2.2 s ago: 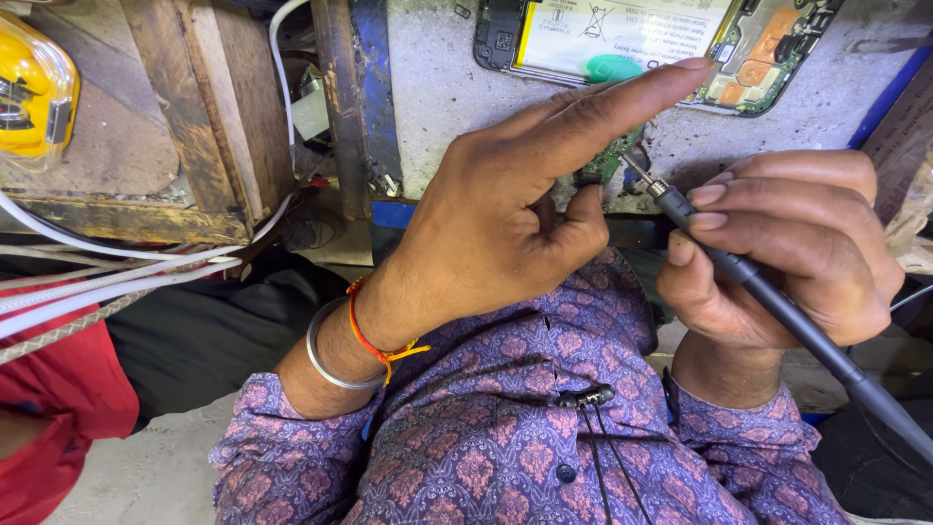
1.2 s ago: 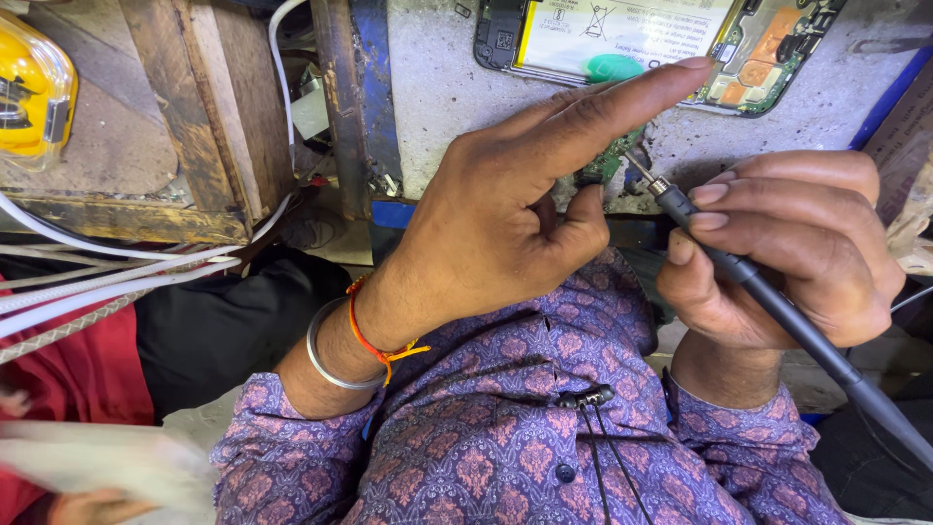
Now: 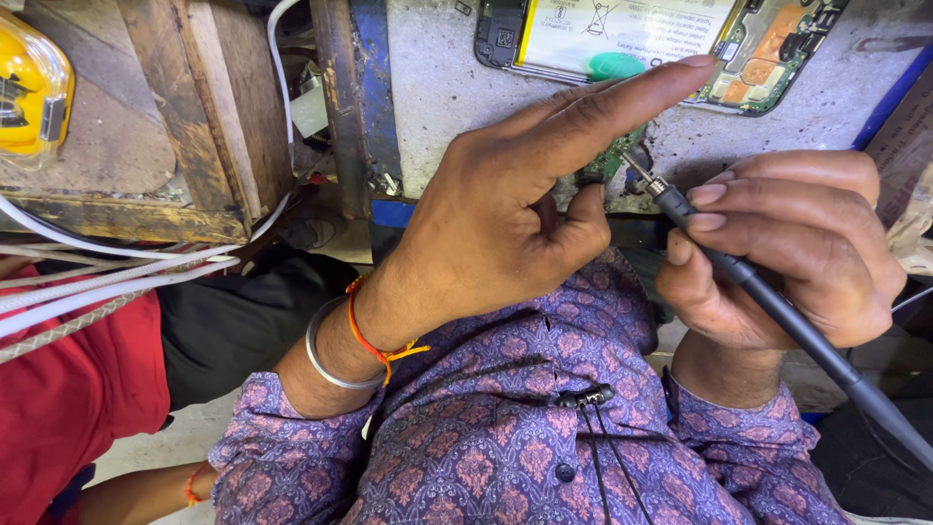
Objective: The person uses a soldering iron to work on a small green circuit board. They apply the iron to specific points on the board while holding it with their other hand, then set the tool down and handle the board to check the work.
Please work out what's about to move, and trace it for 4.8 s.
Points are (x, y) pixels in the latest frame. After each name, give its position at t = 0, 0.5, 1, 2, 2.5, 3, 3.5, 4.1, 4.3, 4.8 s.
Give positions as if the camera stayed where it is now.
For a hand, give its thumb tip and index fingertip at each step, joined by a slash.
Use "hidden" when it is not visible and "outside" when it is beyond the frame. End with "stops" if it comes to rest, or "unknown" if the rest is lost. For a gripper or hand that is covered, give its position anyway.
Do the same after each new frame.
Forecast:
left hand: (552, 206)/(666, 96) (553, 209)/(666, 99) (550, 207)/(660, 98) (552, 207)/(660, 98) (546, 205)/(648, 109) (548, 206)/(646, 106) (548, 205)/(664, 98) (550, 206)/(650, 105) (548, 207)/(662, 99) (547, 207)/(659, 100)

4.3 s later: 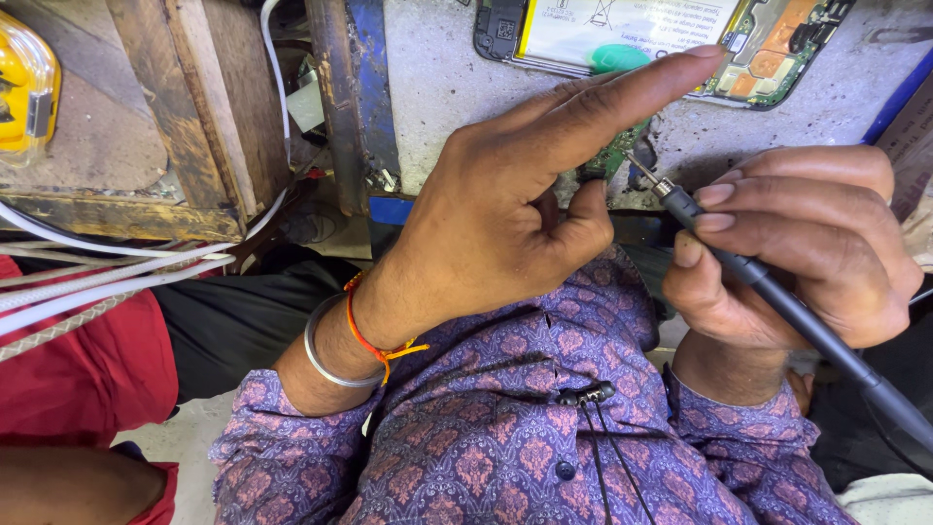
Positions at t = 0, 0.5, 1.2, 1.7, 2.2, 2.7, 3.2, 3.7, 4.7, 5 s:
black soldering iron: (787, 303) (785, 304) (784, 304) (785, 304) (854, 318) outside outside outside outside outside
small green circuit board: (612, 155) (611, 156) (610, 156) (610, 156) (609, 155) (630, 169) (641, 168) (631, 182) (622, 187) (615, 189)
left hand: (549, 204)/(668, 93) (548, 205)/(665, 94) (547, 202)/(656, 99) (549, 203)/(654, 104) (564, 211)/(661, 76) (608, 211)/(711, 66) (619, 216)/(728, 73) (610, 219)/(712, 93) (606, 221)/(712, 95) (603, 220)/(704, 98)
right hand: (662, 228)/(723, 222) (663, 224)/(721, 221) (666, 222)/(720, 220) (663, 225)/(720, 220) (767, 291)/(836, 242) outside outside outside outside outside

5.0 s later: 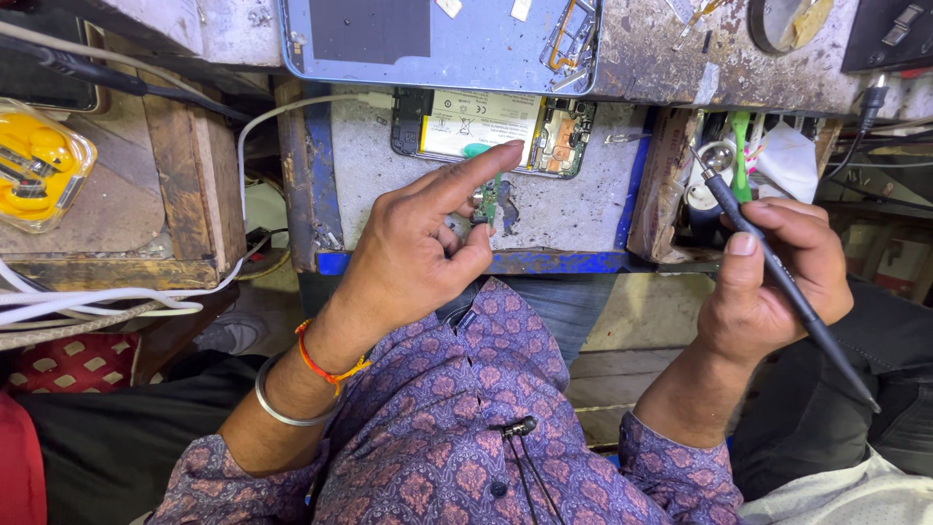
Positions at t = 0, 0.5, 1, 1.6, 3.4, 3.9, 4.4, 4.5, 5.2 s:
black soldering iron: (778, 273) (817, 295) (768, 274) (748, 275) hidden hidden hidden hidden hidden
small green circuit board: (485, 203) (490, 204) (485, 202) (484, 203) (505, 189) (506, 191) (506, 195) (503, 190) (506, 223)
left hand: (486, 230)/(514, 143) (489, 233)/(519, 143) (483, 233)/(513, 143) (481, 235)/(510, 146) (500, 222)/(533, 128) (501, 224)/(536, 130) (499, 228)/(535, 132) (496, 225)/(528, 129) (509, 249)/(487, 161)
right hand: (747, 235)/(769, 210) (793, 265)/(829, 246) (731, 231)/(759, 219) (700, 251)/(724, 231) unknown

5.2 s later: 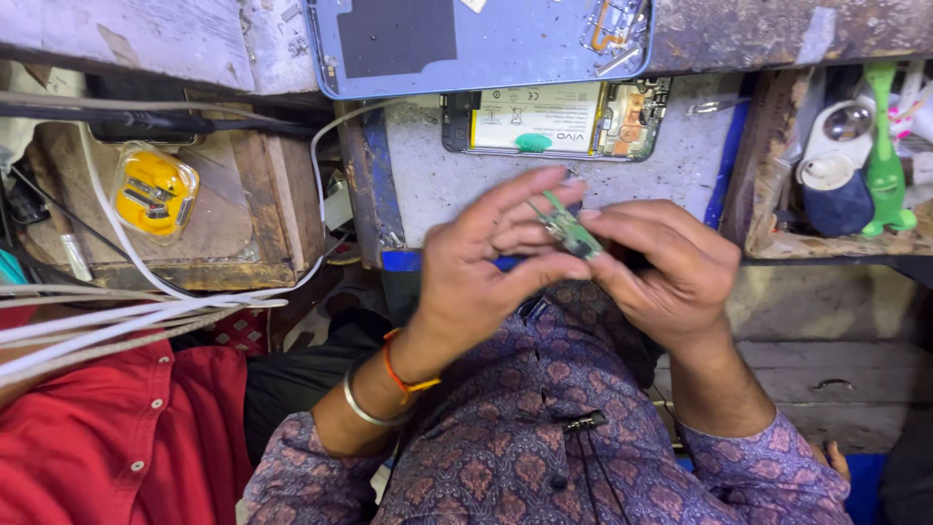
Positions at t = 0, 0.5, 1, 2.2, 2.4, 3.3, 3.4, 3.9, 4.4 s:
left hand: (573, 259)/(547, 170) (569, 256)/(546, 185) (554, 237)/(549, 193) (555, 234)/(547, 190) (555, 237)/(545, 196) stops
right hand: (579, 245)/(597, 209) (590, 254)/(608, 216) (593, 246)/(612, 213) (586, 242)/(609, 203) (593, 237)/(614, 201) (601, 237)/(620, 197) (600, 235)/(619, 195) (599, 237)/(615, 194) (605, 230)/(623, 194)

